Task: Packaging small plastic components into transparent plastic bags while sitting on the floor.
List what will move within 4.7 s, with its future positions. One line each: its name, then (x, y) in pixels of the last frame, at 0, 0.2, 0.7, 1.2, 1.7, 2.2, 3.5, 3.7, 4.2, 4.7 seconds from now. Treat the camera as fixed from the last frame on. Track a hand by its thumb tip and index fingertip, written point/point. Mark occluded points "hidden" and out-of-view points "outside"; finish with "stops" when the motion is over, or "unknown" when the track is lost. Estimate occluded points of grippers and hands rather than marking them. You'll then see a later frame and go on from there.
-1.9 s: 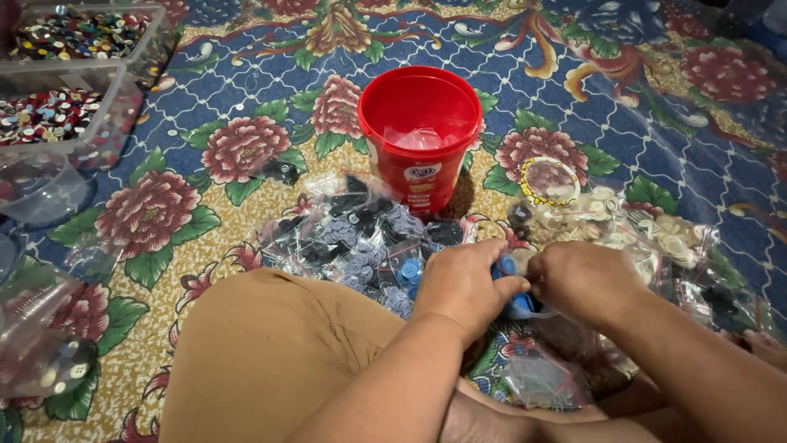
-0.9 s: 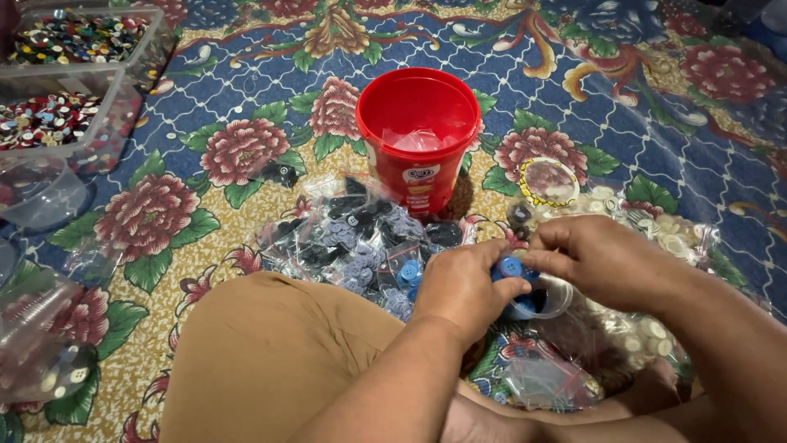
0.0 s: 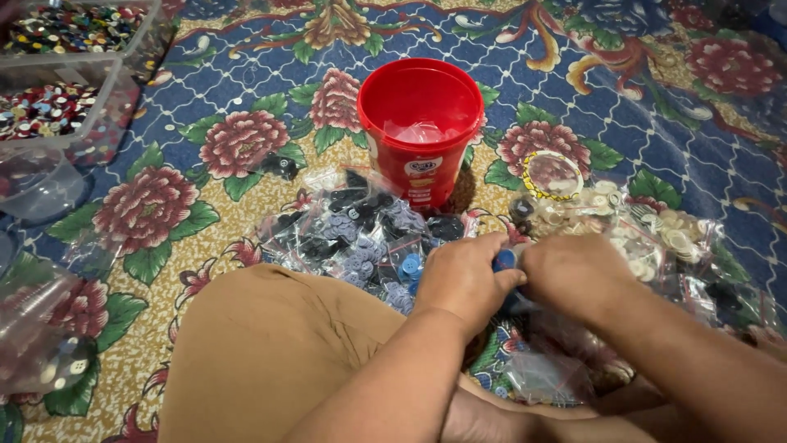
small zip bag of blue buttons: (507, 260) (506, 261) (510, 260) (513, 263) (511, 260) (503, 262) (526, 256) (515, 263) (520, 267) (527, 268)
left hand: (519, 277)/(509, 246) (518, 278)/(508, 252) (518, 283)/(506, 241) (521, 288)/(507, 243) (518, 282)/(507, 241) (518, 276)/(502, 237) (527, 281)/(521, 271) (505, 284)/(515, 260) (513, 283)/(518, 272) (514, 287)/(515, 276)
right hand: (532, 278)/(542, 284) (535, 277)/(551, 288) (559, 269)/(559, 276) (552, 252)/(558, 262) (556, 258)/(553, 259) (538, 286)/(554, 294) (556, 248)/(534, 248) (543, 263)/(525, 257) (559, 264)/(551, 264) (555, 254)/(554, 267)

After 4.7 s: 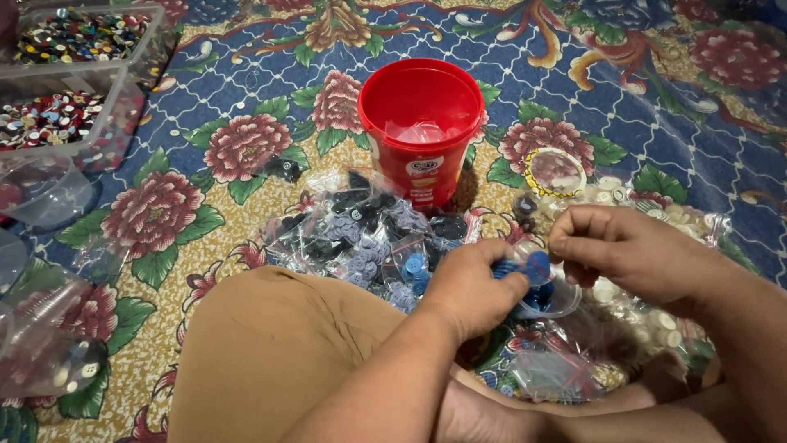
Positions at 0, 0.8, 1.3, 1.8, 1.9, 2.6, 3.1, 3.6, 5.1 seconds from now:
small zip bag of blue buttons: (529, 265) (523, 270) (517, 274) (507, 270) (506, 272) (507, 263) (463, 263) (422, 263) (422, 263)
small clear zip bag: hidden hidden hidden hidden hidden hidden (549, 367) (593, 324) (523, 255)
left hand: (517, 284)/(518, 273) (518, 282)/(522, 277) (511, 253)/(513, 257) (505, 256)/(505, 256) (503, 258)/(504, 258) (498, 252)/(503, 252) (503, 254)/(494, 233) (563, 299)/(563, 252) (532, 262)/(511, 265)
right hand: (557, 251)/(557, 264) (557, 275)/(536, 259) (545, 257)/(542, 269) (533, 270)/(526, 275) (530, 271)/(524, 277) (533, 266)/(524, 267) (580, 379)/(583, 362) (607, 308)/(619, 303) (528, 254)/(527, 271)

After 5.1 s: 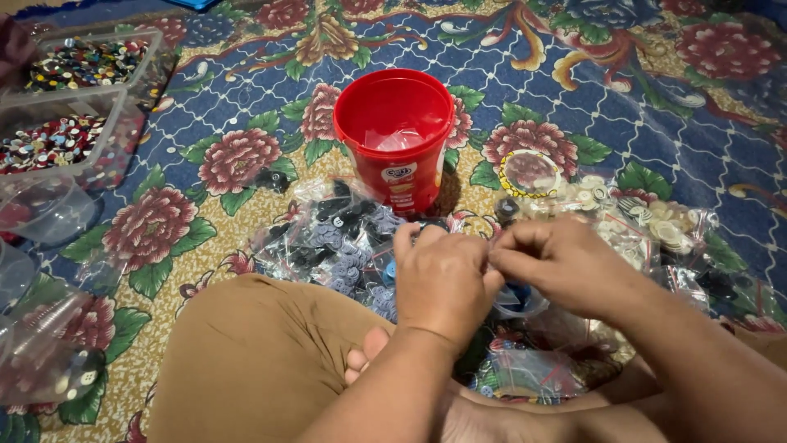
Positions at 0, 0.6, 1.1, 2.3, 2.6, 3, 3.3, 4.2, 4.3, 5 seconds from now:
small clear zip bag: (491, 261) (496, 253) (491, 264) (480, 247) (471, 260) (466, 258) (474, 265) (493, 268) (500, 267) (501, 284)
blue button: hidden hidden hidden hidden hidden hidden hidden (518, 261) (535, 247) (511, 270)
left hand: (500, 268)/(480, 271) (491, 251)/(476, 261) (485, 271)/(481, 252) (466, 253)/(466, 230) (461, 247)/(461, 254) (458, 254)/(460, 267) (466, 259)/(470, 273) (481, 276)/(483, 272) (491, 284)/(490, 269) (507, 305)/(497, 289)
right hand: (496, 259)/(496, 276) (518, 261)/(497, 261) (500, 268)/(496, 274) (501, 246)/(498, 240) (486, 287)/(485, 266) (509, 295)/(510, 287) (517, 296)/(519, 303) (524, 275)/(527, 277) (547, 261)/(540, 262) (533, 275)/(524, 277)

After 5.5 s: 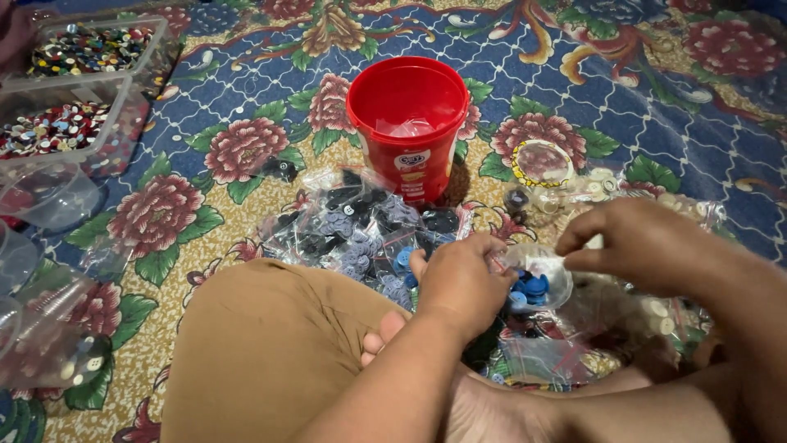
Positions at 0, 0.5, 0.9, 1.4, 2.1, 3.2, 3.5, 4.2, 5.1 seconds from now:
blue button: hidden (530, 283) (526, 257) (518, 256) hidden hidden hidden hidden hidden
left hand: (509, 275)/(500, 256) (512, 283)/(504, 264) (520, 291)/(512, 266) (522, 292)/(510, 272) (503, 273)/(495, 253) (514, 289)/(505, 276) (502, 266)/(494, 234) (493, 279)/(492, 246) (513, 290)/(509, 253)
right hand: (572, 270)/(570, 262) (550, 288)/(540, 282) (540, 263)/(528, 260) (539, 263)/(531, 264) (533, 287)/(538, 280) (515, 281)/(513, 283) (527, 266)/(525, 262) (527, 279)/(541, 292) (534, 257)/(527, 261)

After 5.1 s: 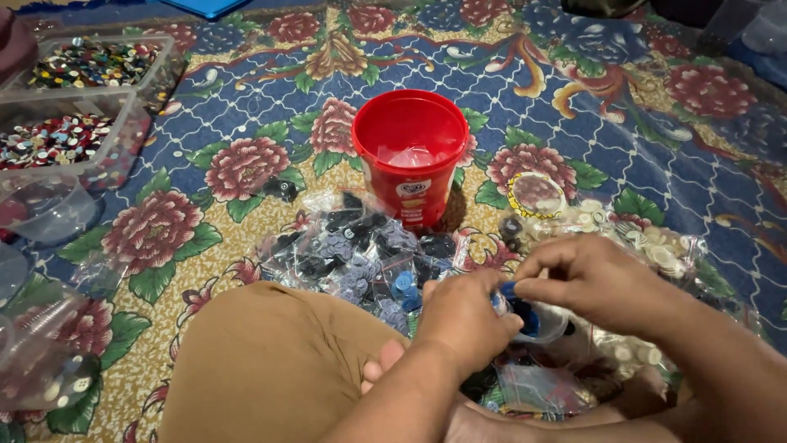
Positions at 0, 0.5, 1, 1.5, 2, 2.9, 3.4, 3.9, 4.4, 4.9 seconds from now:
left hand: (507, 325)/(503, 288) (492, 306)/(497, 280) (494, 314)/(507, 295) (497, 317)/(510, 300) (499, 315)/(501, 284) (500, 319)/(505, 288) (502, 311)/(504, 284) (496, 308)/(500, 285) (493, 315)/(495, 287) (503, 321)/(498, 287)
right hand: (527, 293)/(521, 297) (550, 283)/(541, 283) (528, 309)/(536, 316) (527, 314)/(546, 332) (555, 309)/(561, 325) (551, 329)/(561, 316) (525, 310)/(544, 323) (523, 308)/(541, 333) (528, 310)/(523, 304) (512, 297)/(508, 308)

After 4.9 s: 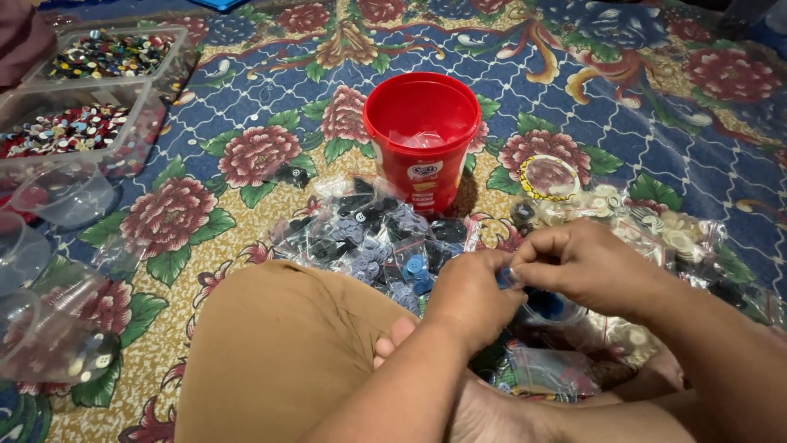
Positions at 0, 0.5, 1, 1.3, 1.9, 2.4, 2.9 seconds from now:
small clear zip bag: (508, 277) (501, 268) (501, 278) (501, 280) (500, 281) (488, 261) (485, 264)
left hand: (514, 299)/(509, 267) (494, 287)/(509, 261) (500, 291)/(505, 280) (497, 294)/(509, 289) (505, 302)/(501, 279) (492, 268)/(493, 251) (498, 270)/(494, 257)
right hand: (522, 275)/(518, 286) (560, 274)/(553, 271) (542, 294)/(554, 312) (545, 293)/(554, 315) (513, 291)/(511, 285) (531, 274)/(534, 271) (538, 298)/(548, 311)

